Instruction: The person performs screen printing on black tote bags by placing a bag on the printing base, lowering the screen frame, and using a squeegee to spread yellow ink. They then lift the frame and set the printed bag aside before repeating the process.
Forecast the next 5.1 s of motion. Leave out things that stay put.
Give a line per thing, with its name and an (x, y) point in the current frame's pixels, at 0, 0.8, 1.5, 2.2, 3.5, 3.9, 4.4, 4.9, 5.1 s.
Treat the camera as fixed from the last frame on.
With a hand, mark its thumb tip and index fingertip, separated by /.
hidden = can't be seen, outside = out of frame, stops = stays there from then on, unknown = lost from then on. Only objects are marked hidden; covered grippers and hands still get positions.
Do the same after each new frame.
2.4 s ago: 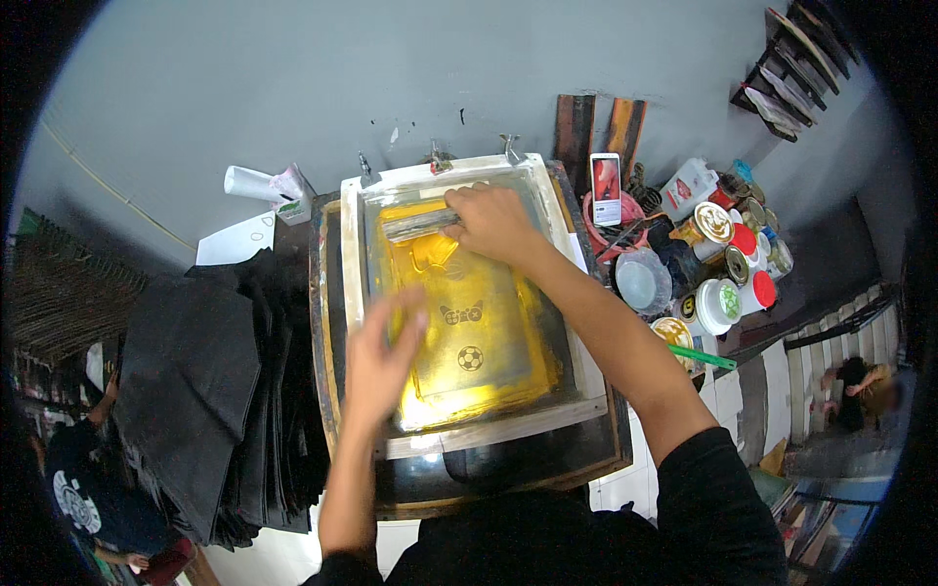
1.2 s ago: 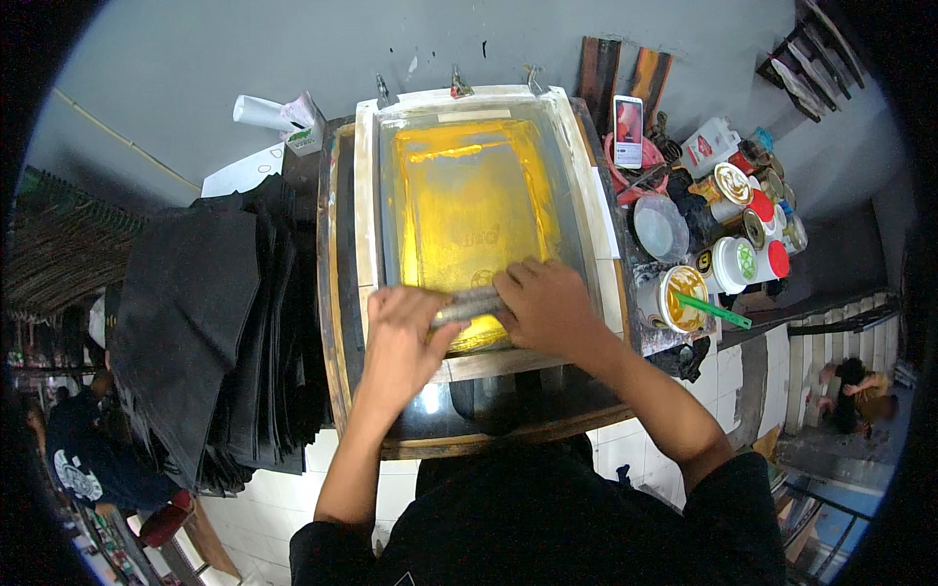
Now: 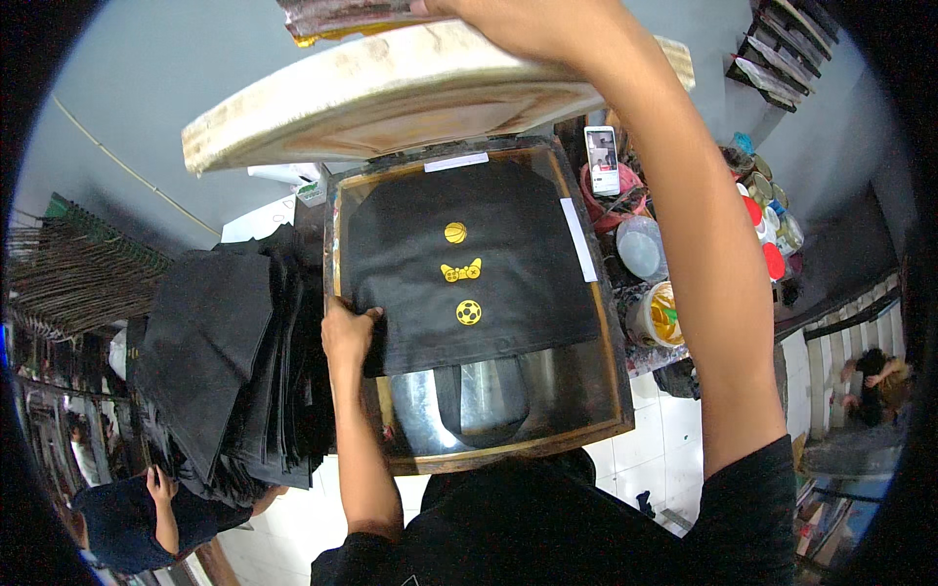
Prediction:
ink-stained squeegee: (366, 15) hidden hidden outside (404, 19) (457, 323) (456, 311) (431, 181) (436, 194)
white wooden screen printing frame: (432, 103) (411, 75) (419, 73) (408, 76) (432, 116) (468, 265) stops
black tote bag: (466, 275) (150, 389) (76, 428) hidden hidden hidden hidden hidden hidden
black tote bag: (205, 344) (205, 344) (239, 352) (462, 307) (485, 410) stops
left hand: (375, 312)/(341, 304) (100, 456)/(85, 448) (319, 389)/(320, 381) (534, 238)/(498, 199) (464, 171)/(462, 157) (431, 402)/(437, 412) (439, 405)/(441, 422) (419, 416)/(438, 415) (413, 341)/(421, 339)
right hand: outside outside outside outside (464, 16)/(471, 15) (490, 321)/(489, 299) (489, 310)/(486, 292) (451, 176)/(454, 156) (455, 200)/(464, 180)

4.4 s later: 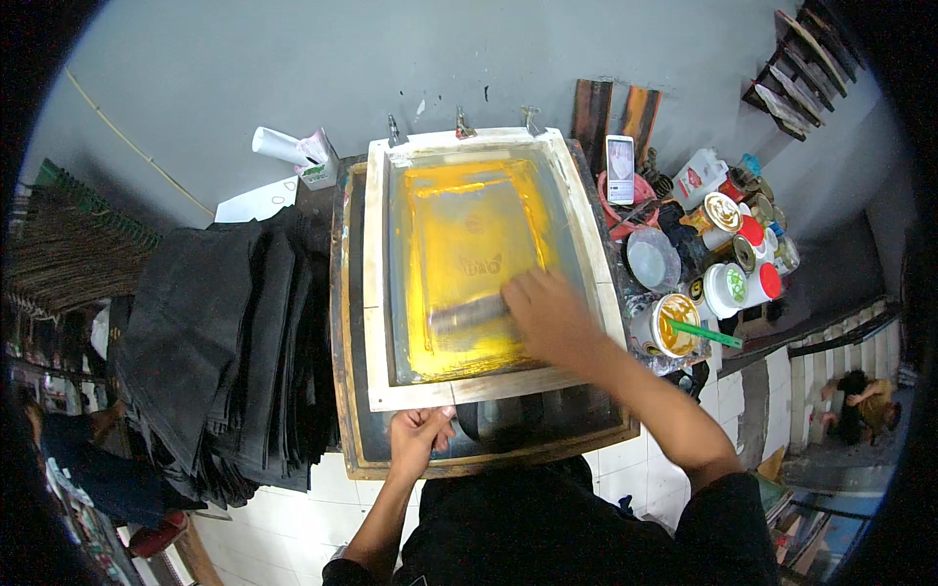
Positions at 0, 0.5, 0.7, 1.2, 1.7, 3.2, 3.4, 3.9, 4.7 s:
ink-stained squeegee: (478, 311) (454, 173) (459, 186) (465, 260) (485, 356) hidden hidden hidden hidden
white wooden screen printing frame: (484, 264) (485, 263) (485, 263) (485, 263) (485, 263) (451, 60) (441, 60) stops
black tote bag: (506, 413) (506, 413) (506, 413) (506, 413) (506, 413) (198, 302) (118, 360) (129, 381) (129, 381)
black tote bag: (183, 334) (183, 334) (183, 334) (183, 334) (183, 334) (183, 334) (183, 334) (183, 334) (242, 317)
left hand: (449, 407)/(449, 424) (430, 417)/(448, 417) (433, 340)/(441, 339) (450, 273)/(436, 255) (453, 401)/(424, 347) (88, 385)/(79, 365) (77, 438)/(65, 431) (237, 319)/(212, 290) (306, 349)/(301, 335)
right hand: (511, 312)/(511, 294) (476, 169)/(481, 150) (479, 194)/(489, 175) (489, 270)/(501, 249) (517, 367)/(517, 348) outside outside outside outside

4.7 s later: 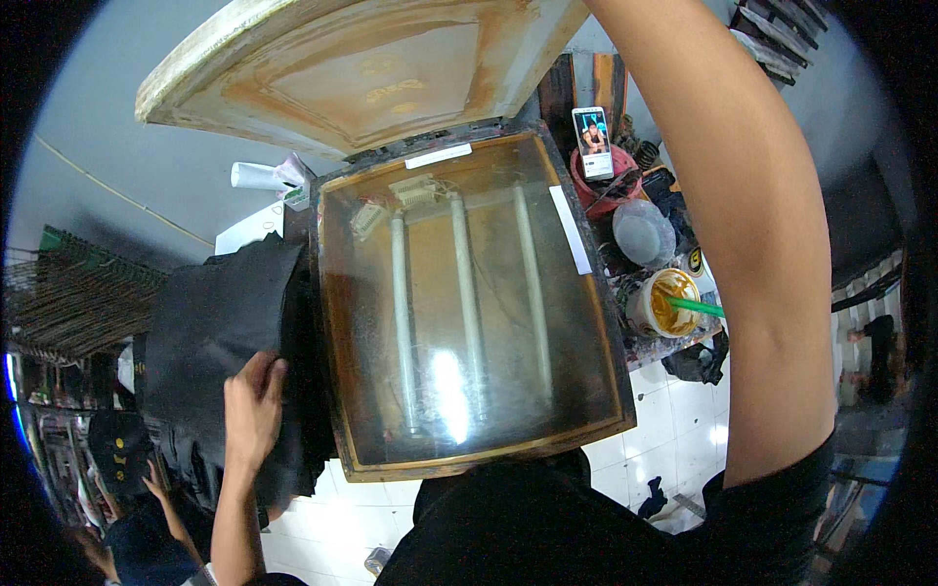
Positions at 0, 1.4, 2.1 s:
ink-stained squeegee: hidden outside (361, 185)
white wooden screen printing frame: (374, 73) (361, 66) (435, 228)
black tote bag: (227, 344) (458, 266) (471, 336)
left hand: (284, 367)/(283, 354) (541, 201)/(478, 157) (330, 332)/(351, 297)
right hand: outside outside (428, 195)/(432, 158)

